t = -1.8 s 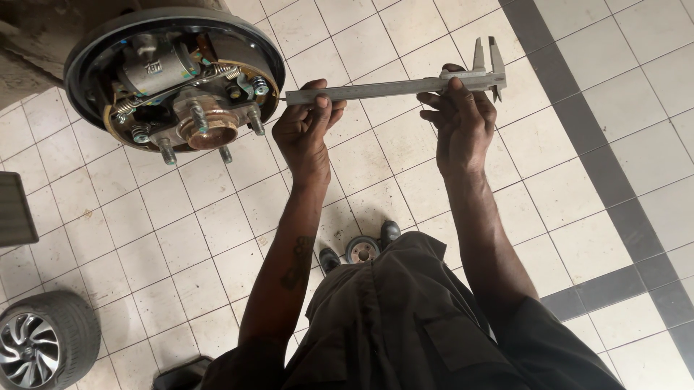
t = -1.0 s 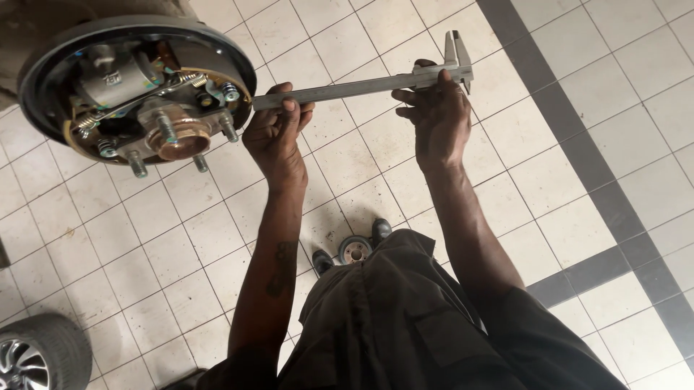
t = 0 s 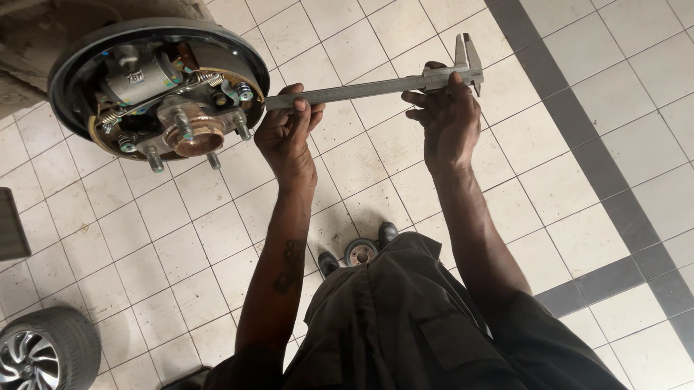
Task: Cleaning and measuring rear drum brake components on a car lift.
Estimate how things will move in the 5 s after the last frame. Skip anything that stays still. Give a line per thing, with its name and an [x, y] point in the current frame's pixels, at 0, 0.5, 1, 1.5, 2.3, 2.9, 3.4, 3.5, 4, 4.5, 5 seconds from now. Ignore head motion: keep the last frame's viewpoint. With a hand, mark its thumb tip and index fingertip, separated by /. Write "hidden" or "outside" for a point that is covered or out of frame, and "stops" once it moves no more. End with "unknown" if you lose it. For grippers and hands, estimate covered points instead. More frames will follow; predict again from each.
steel vernier caliper: [375, 88] [414, 135] [358, 210] [377, 211] [379, 216] [317, 239] [241, 264] [227, 265] [201, 272] [168, 245] [136, 225]
left hand: [301, 100]/[301, 89] [316, 159]/[318, 137] [317, 212]/[320, 197] [315, 218]/[320, 212] [311, 229]/[318, 217] [246, 257]/[283, 234] [179, 303]/[189, 301] [157, 311]/[168, 309] [125, 325]/[133, 332] [125, 294]/[145, 290] [89, 262]/[107, 267]
right hand: [465, 81]/[431, 69] [495, 109]/[464, 100] [345, 233]/[345, 210] [345, 231]/[341, 199] [351, 237]/[340, 202] [314, 260]/[290, 221] [214, 305]/[202, 276] [193, 312]/[181, 282] [162, 325]/[158, 295] [138, 293]/[127, 273] [128, 220]/[134, 208]

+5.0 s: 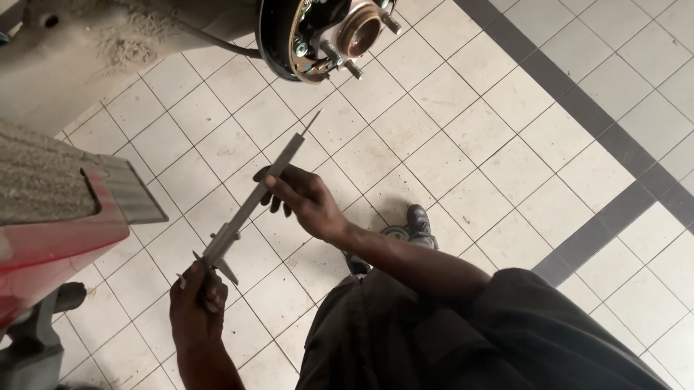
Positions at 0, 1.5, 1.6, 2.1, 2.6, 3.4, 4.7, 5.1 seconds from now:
steel vernier caliper: [249, 206] [232, 187] [232, 185] [237, 174] [241, 168] [245, 166] stops
left hand: [194, 264]/[211, 268] [172, 250]/[191, 258] [169, 248]/[189, 256] [160, 239]/[185, 244] [159, 232]/[193, 238] [151, 231]/[185, 237] [167, 227]/[182, 238] [167, 226]/[184, 237]
right hand: [271, 180]/[257, 181] [255, 153]/[240, 160] [255, 151]/[240, 159] [264, 140]/[247, 149] [270, 133]/[253, 142] [278, 127]/[259, 136] [281, 125]/[262, 135] [283, 123]/[263, 134]

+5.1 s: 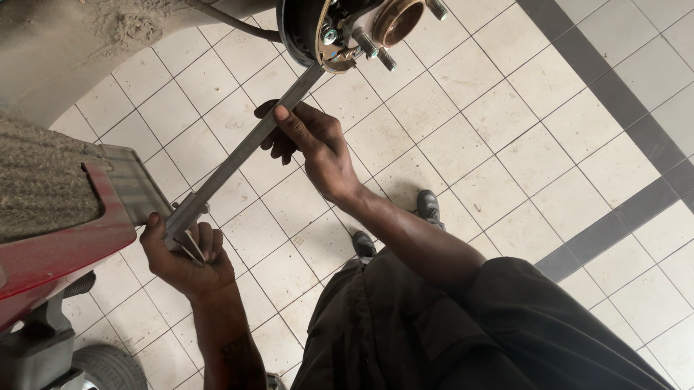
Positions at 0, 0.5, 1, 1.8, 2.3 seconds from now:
steel vernier caliper: [245, 153] [290, 190] [400, 189] [387, 210] [240, 339]
left hand: [153, 218]/[174, 229] [203, 259]/[217, 262] [306, 263]/[302, 261] [299, 278]/[295, 283] [185, 383]/[191, 381]
right hand: [284, 110]/[260, 118] [335, 153]/[317, 154] [479, 151]/[447, 148] [464, 180]/[434, 183] [262, 347]/[245, 325]

